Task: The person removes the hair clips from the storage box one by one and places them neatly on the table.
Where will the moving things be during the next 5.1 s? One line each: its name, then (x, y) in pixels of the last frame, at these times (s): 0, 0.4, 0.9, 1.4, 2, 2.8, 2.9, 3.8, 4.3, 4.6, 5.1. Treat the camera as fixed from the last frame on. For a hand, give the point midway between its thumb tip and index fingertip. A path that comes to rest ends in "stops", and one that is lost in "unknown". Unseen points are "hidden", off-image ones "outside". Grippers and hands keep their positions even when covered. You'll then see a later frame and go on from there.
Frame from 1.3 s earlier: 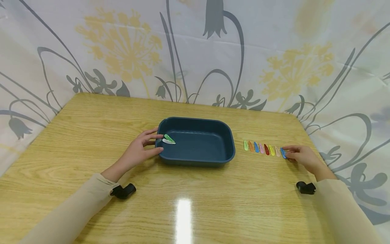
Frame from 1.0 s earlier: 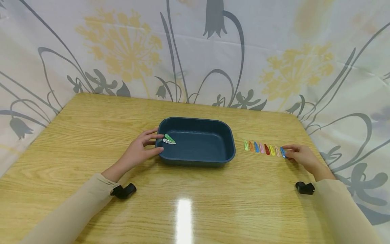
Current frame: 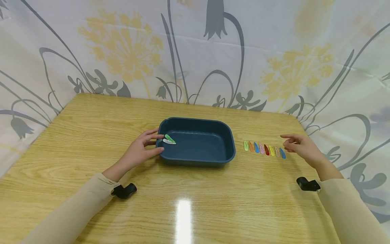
white hair clip: (168, 142) (168, 142) (168, 142) (168, 142) (168, 142) (168, 142) (168, 142) (168, 142) (169, 142) (177, 146) (178, 147)
green hair clip: (170, 138) (170, 138) (170, 138) (170, 138) (170, 138) (170, 138) (170, 138) (170, 138) (169, 139) (175, 145) (175, 145)
right hand: (283, 139) (273, 134) (259, 129) (242, 122) (215, 118) (190, 124) (188, 125) (174, 137) (173, 139) (177, 140) (176, 142)

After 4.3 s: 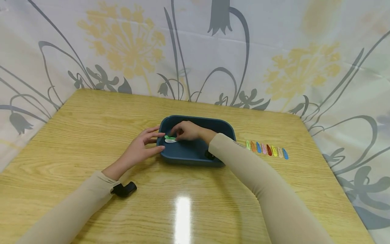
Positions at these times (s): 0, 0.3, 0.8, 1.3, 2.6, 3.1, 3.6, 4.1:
white hair clip: (170, 141) (178, 144) (179, 146) (183, 140) (185, 132) (191, 127) (207, 131) (231, 137)
green hair clip: (170, 138) (176, 144) stops
right hand: (175, 138) (179, 138) (177, 141) (181, 136) (186, 130) (193, 126) (208, 128) (231, 134)

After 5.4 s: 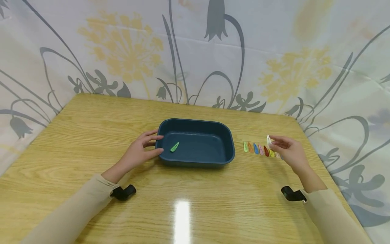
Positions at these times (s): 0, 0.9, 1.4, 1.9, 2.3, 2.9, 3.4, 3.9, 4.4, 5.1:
white hair clip: (269, 142) (281, 148) (288, 152) (287, 155) stops
right hand: (270, 140) (281, 146) (287, 150) (287, 153) (287, 153) (288, 147) (280, 135) (261, 125) (239, 119) (208, 117)

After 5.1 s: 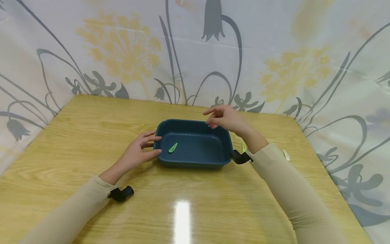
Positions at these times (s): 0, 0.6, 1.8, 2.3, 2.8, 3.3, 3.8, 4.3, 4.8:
green hair clip: (173, 148) (173, 148) (172, 143) (175, 136) (186, 125) (208, 117) (230, 119) (246, 123) (266, 131)
right hand: (206, 118) (182, 136) (174, 142) (176, 135) (187, 125) (208, 116) (229, 118) (246, 122) (264, 129)

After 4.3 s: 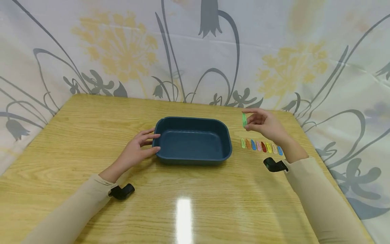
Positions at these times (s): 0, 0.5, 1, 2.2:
green hair clip: (244, 120) (264, 128) (281, 137) (293, 153)
right hand: (244, 119) (263, 125) (281, 134) (293, 150)

